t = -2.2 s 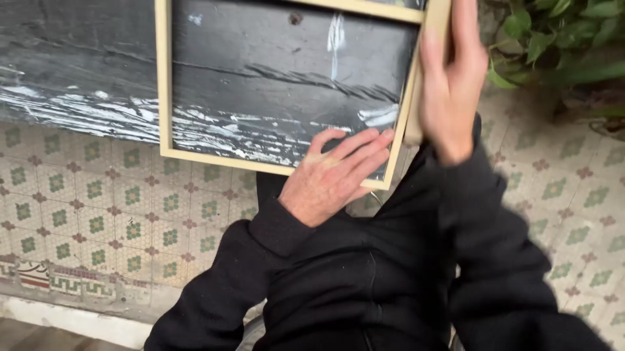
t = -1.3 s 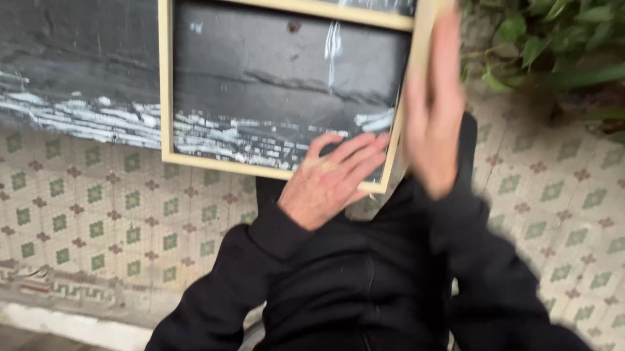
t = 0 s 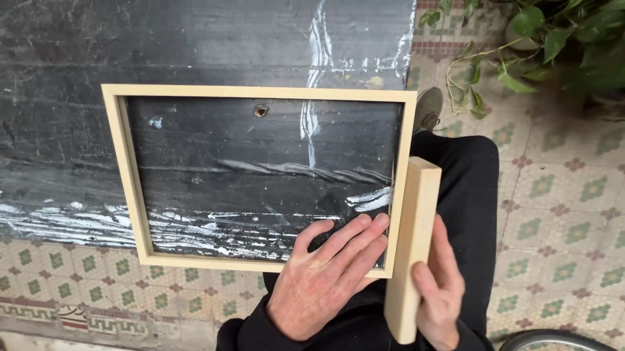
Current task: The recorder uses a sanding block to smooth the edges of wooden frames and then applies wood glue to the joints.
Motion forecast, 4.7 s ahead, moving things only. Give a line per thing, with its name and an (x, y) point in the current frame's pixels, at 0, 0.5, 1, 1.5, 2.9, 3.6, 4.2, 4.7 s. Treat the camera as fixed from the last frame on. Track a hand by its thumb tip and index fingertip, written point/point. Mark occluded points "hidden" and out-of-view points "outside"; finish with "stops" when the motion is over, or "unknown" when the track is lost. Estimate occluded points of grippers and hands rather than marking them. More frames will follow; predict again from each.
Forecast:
light wooden rectangular frame: (264, 181) (267, 183) (262, 187) (257, 175) (279, 171) (267, 186) (310, 131) (299, 118)
long wooden sanding block: (412, 249) (405, 281) (396, 272) (494, 124) (496, 215) (490, 221) (451, 246) (402, 241)
left hand: (372, 278)/(380, 235) (371, 273)/(386, 233) (369, 279)/(379, 238) (366, 271)/(375, 231) (346, 267)/(377, 213) (241, 116)/(244, 85) (213, 133)/(201, 120) (197, 117)/(181, 109)
right hand: (418, 268)/(435, 223) (409, 281)/(435, 234) (393, 302)/(403, 274) (492, 138)/(525, 82) (496, 223)/(516, 188) (508, 227)/(509, 184) (472, 255)/(479, 202) (415, 252)/(421, 201)

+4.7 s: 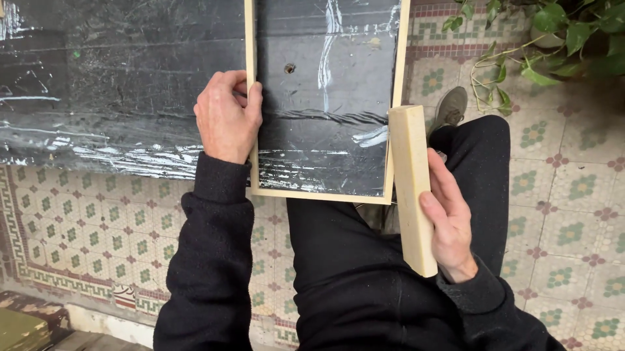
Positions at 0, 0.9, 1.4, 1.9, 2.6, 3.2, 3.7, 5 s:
long wooden sanding block: (413, 189) (403, 184) (412, 163) (399, 209) (406, 184) (405, 168) (396, 101) (405, 121)
left hand: (256, 85)/(246, 80) (383, 203)/(395, 152) (381, 208)/(390, 154) (380, 207)/(387, 150) (379, 207)/(392, 150) (383, 198)/(393, 147) (376, 193)/(385, 144) (377, 202)/(385, 147)
right hand: (424, 196)/(430, 155) (403, 192)/(415, 155) (409, 173)/(431, 133) (402, 203)/(422, 167) (404, 180)/(425, 142) (399, 180)/(416, 142) (391, 108)/(412, 68) (404, 127)/(422, 91)

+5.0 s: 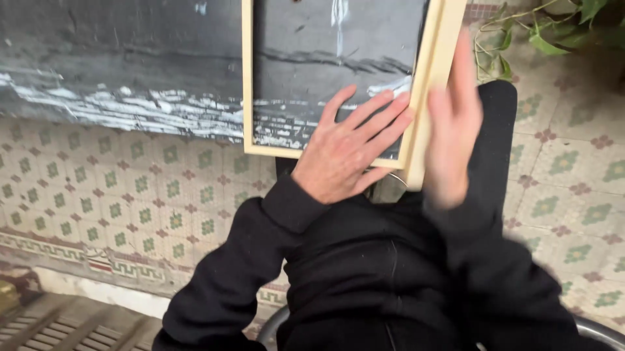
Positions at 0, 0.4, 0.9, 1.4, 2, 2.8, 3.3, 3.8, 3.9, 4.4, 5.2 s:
light wooden rectangular frame: (337, 41) (332, 47) (340, 42) (352, 27) (333, 67) (313, 70) (310, 75) (334, 79) (343, 77) (346, 63) (336, 63)
long wooden sanding block: (436, 78) (433, 90) (447, 30) outside (444, 69) outside outside outside outside outside outside
left hand: (389, 174)/(410, 109) (398, 177)/(406, 112) (391, 178)/(412, 109) (388, 177)/(420, 109) (385, 190)/(406, 138) (379, 193)/(383, 154) (380, 199)/(377, 155) (376, 183)/(400, 149) (390, 183)/(413, 144) (392, 181)/(412, 127) (385, 183)/(410, 130)
right hand: (434, 85)/(460, 41) (428, 104)/(459, 52) (441, 48)/outside outside (443, 78)/(464, 33) outside outside outside outside outside outside

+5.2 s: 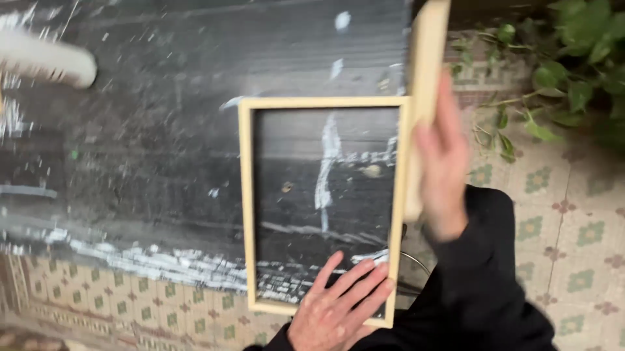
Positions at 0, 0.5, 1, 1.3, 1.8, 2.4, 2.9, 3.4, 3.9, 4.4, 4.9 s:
light wooden rectangular frame: (323, 209) (303, 213) (303, 221) (315, 209) (332, 204) (325, 215) (343, 202) (348, 200) (350, 201) (351, 200) (342, 189)
long wooden sanding block: (423, 107) (410, 111) (405, 136) (400, 175) (409, 165) (414, 100) (449, 99) (446, 146) (450, 110) (443, 178) (438, 177)
left hand: (370, 329)/(389, 282) (365, 323)/(368, 284) (365, 332)/(359, 290) (377, 323)/(373, 280) (386, 313)/(392, 269) (386, 324)/(390, 280) (392, 326)/(410, 279) (391, 320)/(407, 276) (391, 319)/(408, 278) (390, 320)/(407, 276) (385, 308)/(404, 261)
right hand: (420, 134)/(448, 84) (404, 149)/(430, 100) (401, 161)/(421, 112) (395, 201)/(414, 154) (405, 187)/(427, 142) (414, 118)/(432, 69) (443, 122)/(470, 67) (437, 165)/(471, 110) (444, 127)/(473, 77) (432, 196)/(462, 146) (430, 195)/(458, 154)

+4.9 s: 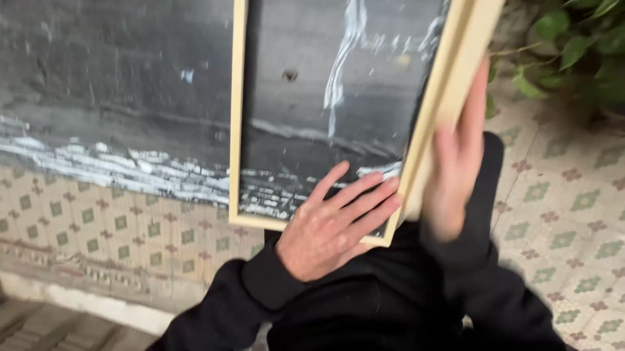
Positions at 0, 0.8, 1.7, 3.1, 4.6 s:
light wooden rectangular frame: (332, 107) (337, 105) (332, 111) (329, 123) (317, 143)
long wooden sanding block: (452, 98) (468, 37) (457, 73) (467, 45) (420, 203)
left hand: (367, 248)/(399, 194) (371, 248)/(398, 190) (371, 256)/(393, 197) (364, 254)/(387, 203) (367, 236)/(378, 220)
right hand: (441, 117)/(480, 70) (467, 38)/outside (439, 106)/(489, 41) (455, 65)/outside (423, 223)/(443, 184)

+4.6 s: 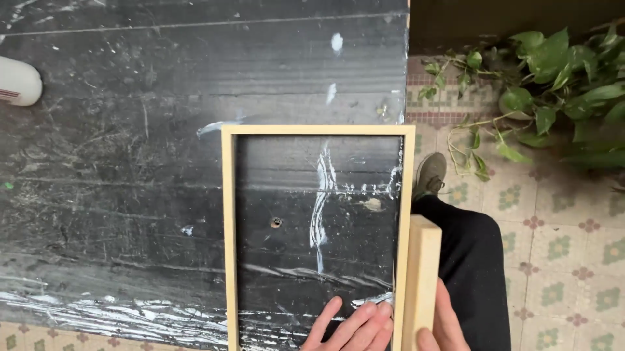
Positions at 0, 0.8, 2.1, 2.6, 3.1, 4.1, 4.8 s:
light wooden rectangular frame: (316, 249) (323, 238) (323, 230) (317, 231) (321, 231) (324, 254) outside
long wooden sanding block: (421, 297) (422, 189) (416, 204) (406, 213) (418, 141) (490, 297) (514, 287)
left hand: (376, 340)/(384, 322) outside/(385, 310) outside/(390, 306) outside/(387, 308) outside/(385, 306) (320, 161)/(333, 112) (321, 314)/(343, 327)
right hand: (428, 321)/(439, 275) (414, 199)/(443, 149) (418, 227)/(438, 189) (401, 245)/(420, 206) (417, 114)/(429, 132) (493, 298)/(510, 270) (517, 297)/(534, 263)

